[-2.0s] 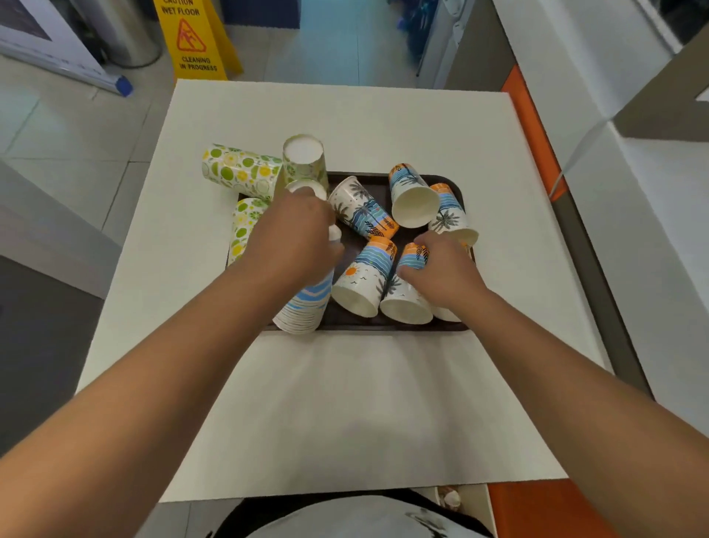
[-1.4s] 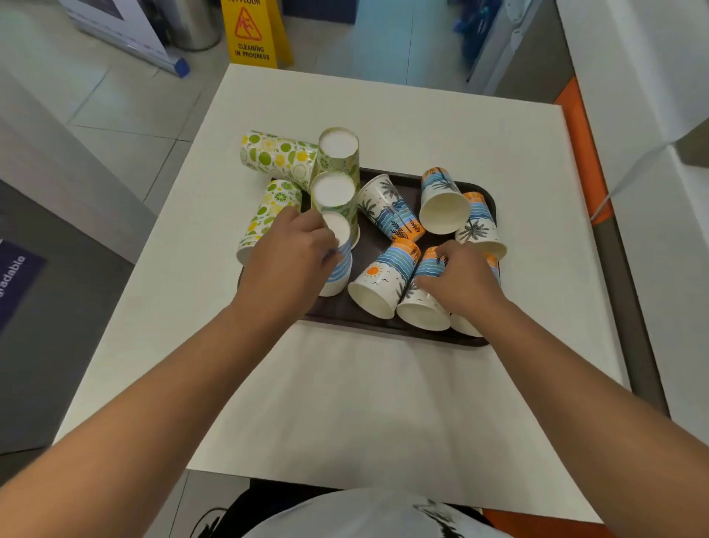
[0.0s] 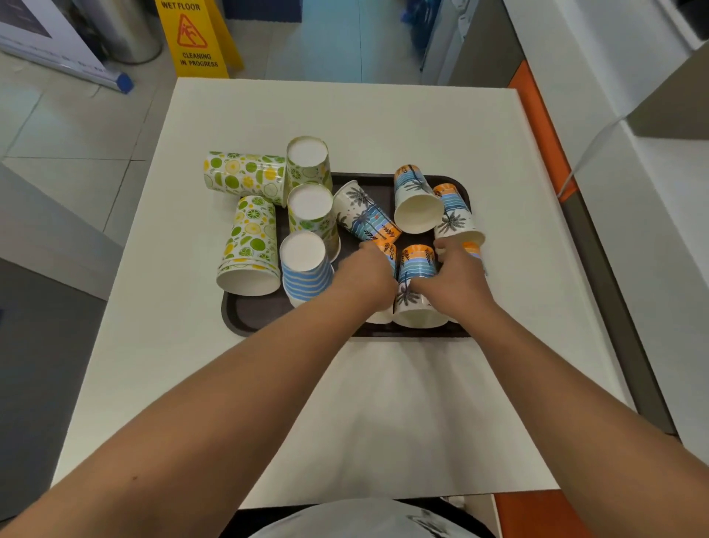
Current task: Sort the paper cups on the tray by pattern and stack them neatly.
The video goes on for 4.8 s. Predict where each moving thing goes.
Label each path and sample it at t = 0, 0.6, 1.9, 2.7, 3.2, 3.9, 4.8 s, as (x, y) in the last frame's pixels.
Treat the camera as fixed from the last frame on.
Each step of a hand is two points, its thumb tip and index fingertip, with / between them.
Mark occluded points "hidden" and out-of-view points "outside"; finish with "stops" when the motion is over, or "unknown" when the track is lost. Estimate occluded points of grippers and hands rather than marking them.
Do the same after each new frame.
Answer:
palm-tree paper cup: (382, 277) (389, 239) (413, 290) (413, 290) (413, 290) (413, 290) hidden
palm-tree paper cup: (418, 286) (426, 269) (396, 319) (396, 319) (396, 319) hidden hidden
palm-tree paper cup: (364, 213) (364, 213) (364, 213) (368, 221) (406, 134) (410, 240) (401, 288)
palm-tree paper cup: (472, 266) (472, 266) (463, 280) (475, 277) (474, 183) (397, 294) hidden
left hand: (392, 279)/(360, 244) (404, 250)/(371, 200) (382, 278)/(380, 226) (362, 240)/(382, 219) (415, 169)/(398, 114) (431, 261)/(408, 216) (431, 171)/(400, 168)
right hand: (411, 281)/(435, 241) (414, 275)/(452, 230) (449, 265)/(476, 244) (457, 278)/(484, 264) (450, 216)/(511, 158) (414, 322)/(433, 267) (453, 195)/(469, 184)

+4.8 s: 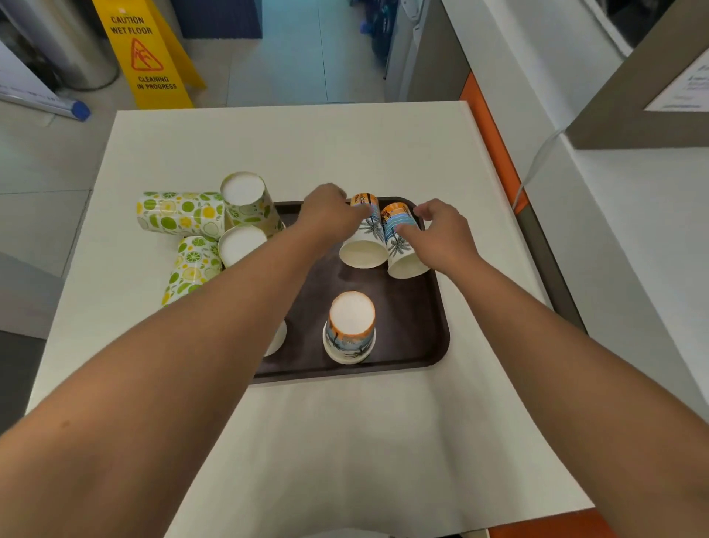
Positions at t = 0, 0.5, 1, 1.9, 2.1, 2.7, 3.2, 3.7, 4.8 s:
blue wave-pattern cup stack: (276, 336) (276, 336) (276, 336) (276, 336) (276, 336) (264, 321) (351, 309) (344, 312) (344, 312)
palm-tree paper cup: (364, 232) (359, 232) (337, 206) (333, 345) hidden hidden hidden hidden hidden
palm-tree paper cup: (403, 240) (403, 243) (419, 229) (346, 294) (341, 310) (356, 321) (413, 318) (400, 314) (400, 314)
green citrus paper cup: (193, 270) (193, 270) (193, 270) (193, 270) (193, 270) (193, 270) (193, 270) (193, 270) (197, 287)
green citrus paper cup: (244, 246) (244, 246) (244, 246) (244, 246) (244, 246) (244, 246) (244, 246) (244, 246) (228, 304)
left hand: (372, 201)/(343, 197) (377, 219)/(347, 233) (342, 188)/(340, 211) (336, 367)/(326, 319) (280, 339)/(274, 331) (267, 339)/(233, 305) (360, 327)/(332, 293) (281, 307)/(266, 282) (164, 278)/(173, 296)
right hand: (398, 223)/(416, 209) (389, 238)/(415, 237) (430, 206)/(426, 216) (324, 332)/(368, 268) (322, 342)/(358, 287) (336, 341)/(372, 301) (390, 335)/(430, 294) (354, 278)/(384, 225) (222, 312)/(264, 266)

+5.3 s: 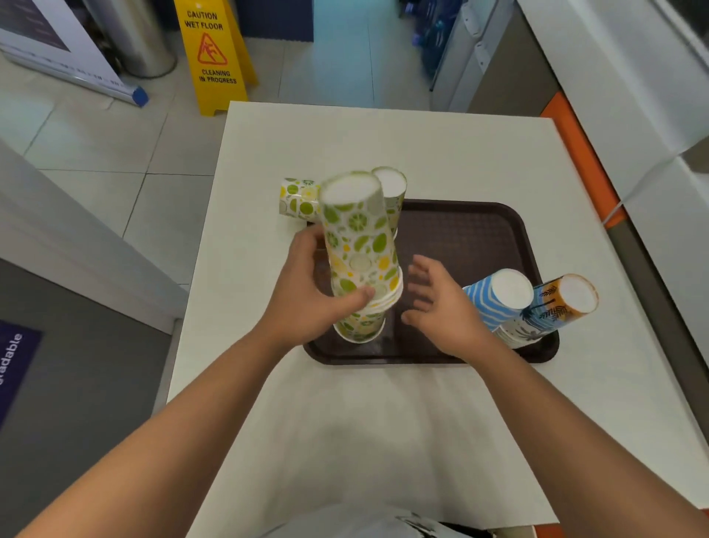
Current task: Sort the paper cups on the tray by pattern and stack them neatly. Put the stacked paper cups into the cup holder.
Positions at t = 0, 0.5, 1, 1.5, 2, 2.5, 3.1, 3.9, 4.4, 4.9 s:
palm-tree paper cup: (551, 310) (551, 310) (551, 310) (551, 310) (551, 310) (551, 310) (551, 310) (560, 316) (549, 302) (554, 295)
green citrus paper cup: (360, 242) (367, 307) (367, 307) (367, 307) (367, 307) hidden hidden hidden hidden hidden
green citrus paper cup: (390, 194) (390, 194) (379, 206) (422, 168) (370, 294) (363, 334) hidden hidden hidden hidden
green citrus paper cup: (307, 200) (307, 200) (320, 200) (313, 156) (337, 179) (370, 281) (380, 286) stops
left hand: (372, 290)/(341, 232) (327, 293)/(335, 259) (333, 176)/(288, 206) (326, 154)/(288, 155) (353, 216)/(291, 163) (381, 315)/(354, 251) (385, 318)/(370, 256) (522, 329)/(489, 263) (514, 321)/(485, 271) (516, 309)/(490, 268)
right hand: (400, 317)/(410, 258) (379, 218)/(418, 184) (368, 212)/(397, 185) (413, 164)/(454, 138) (359, 308)/(390, 260) (376, 332)/(395, 289) (416, 328)/(434, 289) (536, 324)/(591, 282) (521, 322)/(547, 285) (522, 309)/(543, 283)

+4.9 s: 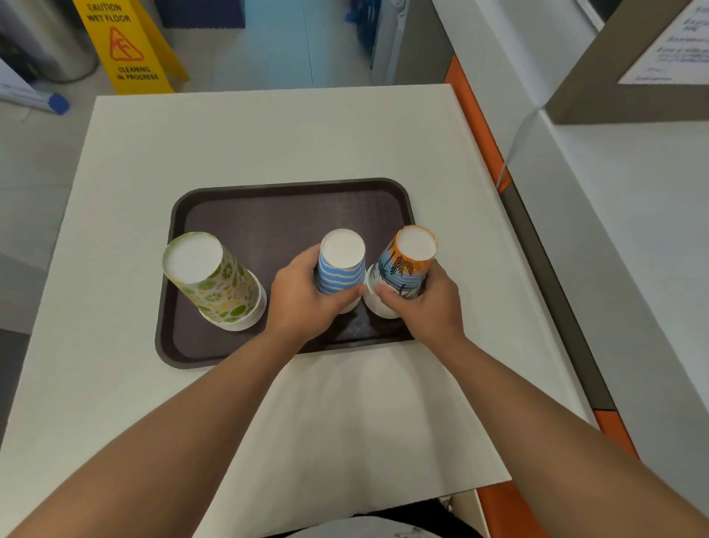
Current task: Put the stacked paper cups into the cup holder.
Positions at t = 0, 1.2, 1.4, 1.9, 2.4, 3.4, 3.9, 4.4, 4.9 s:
blue wave-pattern cup stack: (341, 267) outside outside outside outside outside outside stops
palm-tree paper cup: (403, 268) outside outside outside outside outside outside stops
left hand: (364, 288)/(340, 248) outside outside outside outside outside outside (413, 148)/(379, 79) (244, 307)/(177, 243)
right hand: (377, 287)/(402, 256) outside outside outside outside outside outside (366, 278)/(375, 222) (313, 339)/(343, 290)

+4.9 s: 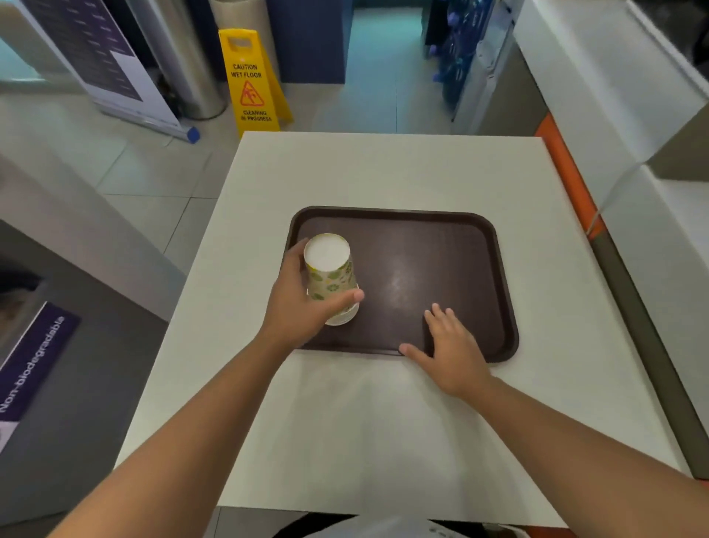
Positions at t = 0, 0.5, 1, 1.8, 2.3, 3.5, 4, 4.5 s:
green citrus paper cup: (331, 275) (366, 270) (374, 274) (458, 238) outside outside outside outside
left hand: (363, 296)/(314, 240) (387, 300)/(358, 254) (392, 303)/(368, 267) (466, 271)/(448, 245) outside outside outside outside
right hand: (401, 342)/(429, 306) (404, 343)/(427, 307) (404, 342)/(427, 307) (428, 267)/(449, 227) outside outside outside outside

